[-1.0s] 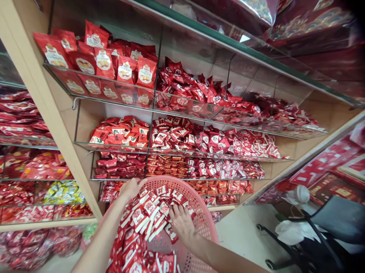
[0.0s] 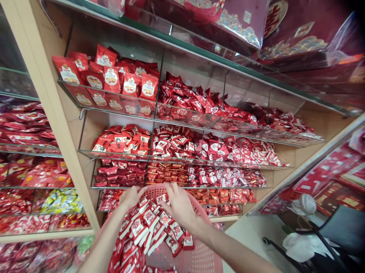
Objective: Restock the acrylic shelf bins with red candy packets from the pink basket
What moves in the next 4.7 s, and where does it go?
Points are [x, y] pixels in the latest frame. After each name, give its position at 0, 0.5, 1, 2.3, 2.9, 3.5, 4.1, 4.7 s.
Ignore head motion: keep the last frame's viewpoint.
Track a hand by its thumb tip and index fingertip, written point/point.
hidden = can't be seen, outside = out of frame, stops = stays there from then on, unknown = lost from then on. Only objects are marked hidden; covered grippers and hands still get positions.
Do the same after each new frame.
pink plastic basket: [161, 240] [161, 237] [161, 235] [163, 238] [162, 233] [160, 230] [160, 237] [160, 235]
red and white candy packet: hidden [175, 145] [180, 142] [175, 198] hidden hidden hidden hidden
red and white candy packet: hidden hidden hidden hidden hidden [176, 143] [179, 145] [185, 209]
right hand: [162, 202]/[164, 185] [174, 146]/[175, 146] [189, 136]/[188, 138] [177, 202]/[175, 202] [183, 194]/[181, 197] [177, 146]/[176, 139] [178, 152]/[177, 142] [190, 213]/[187, 207]

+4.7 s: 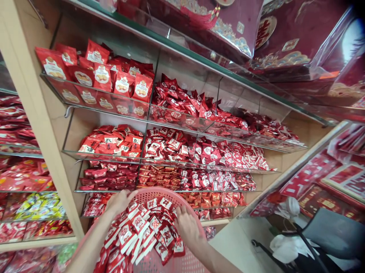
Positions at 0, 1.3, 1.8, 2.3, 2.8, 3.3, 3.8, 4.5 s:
pink plastic basket: [148, 242] [150, 242] [150, 251] [150, 249] [148, 250] [148, 247] [148, 240] [148, 237]
red and white candy packet: hidden [152, 145] [153, 151] [157, 215] [156, 216] hidden hidden hidden
right hand: [181, 218]/[178, 212] [149, 145]/[159, 140] [154, 149]/[160, 141] [158, 219]/[159, 208] [160, 222]/[156, 219] [162, 221]/[157, 220] [153, 223]/[153, 225] [154, 165]/[153, 165]

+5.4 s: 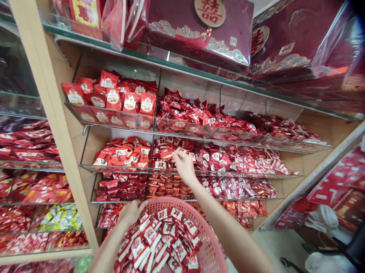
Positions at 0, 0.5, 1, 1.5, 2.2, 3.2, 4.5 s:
red and white candy packet: [167, 154] [177, 216] [169, 210] [168, 210] hidden hidden hidden
right hand: [173, 154]/[169, 157] [182, 210]/[184, 214] [174, 206]/[171, 208] [170, 208]/[167, 209] [154, 216]/[161, 207] [165, 215]/[163, 213] [157, 167]/[160, 164]

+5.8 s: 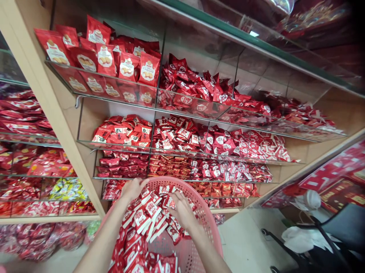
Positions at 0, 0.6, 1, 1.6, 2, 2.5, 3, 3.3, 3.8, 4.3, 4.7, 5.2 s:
red and white candy packet: hidden hidden hidden [181, 137] [182, 136] [178, 166] [182, 217] [179, 220] hidden hidden hidden hidden
right hand: [170, 207]/[167, 194] [166, 208]/[161, 200] [168, 207]/[163, 203] [181, 143]/[180, 141] [185, 136]/[183, 137] [185, 182]/[179, 177] [190, 220]/[187, 223] [188, 224]/[186, 227] [187, 221]/[186, 224] [176, 222]/[178, 215] [190, 145]/[190, 146] [190, 139]/[189, 143]

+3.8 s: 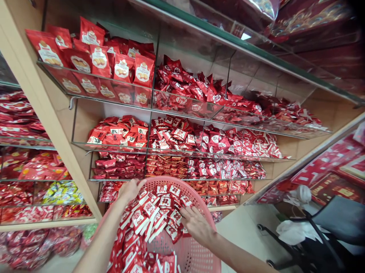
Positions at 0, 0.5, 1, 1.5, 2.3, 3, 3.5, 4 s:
red and white candy packet: hidden hidden [189, 141] [185, 138] [176, 183] [167, 193] [177, 187] [184, 183]
right hand: [185, 220]/[184, 222] [174, 221]/[176, 214] [186, 145]/[186, 145] [186, 138]/[185, 142] [186, 179]/[181, 177] [169, 199]/[174, 188] [181, 186]/[178, 186] [189, 183]/[185, 189]

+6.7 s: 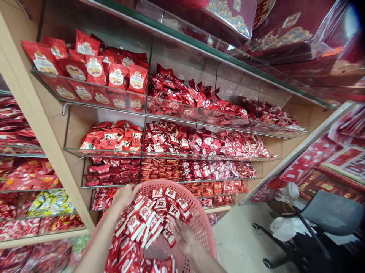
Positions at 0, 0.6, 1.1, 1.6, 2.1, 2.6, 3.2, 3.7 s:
red and white candy packet: hidden hidden [174, 139] [178, 139] [178, 181] [180, 192] [184, 193] [182, 200]
right hand: [174, 218]/[177, 220] [173, 157]/[174, 157] [174, 137]/[172, 137] [184, 136]/[185, 138] [186, 186]/[186, 185] [185, 202]/[186, 202] [189, 200]/[191, 200] [188, 203]/[187, 202]

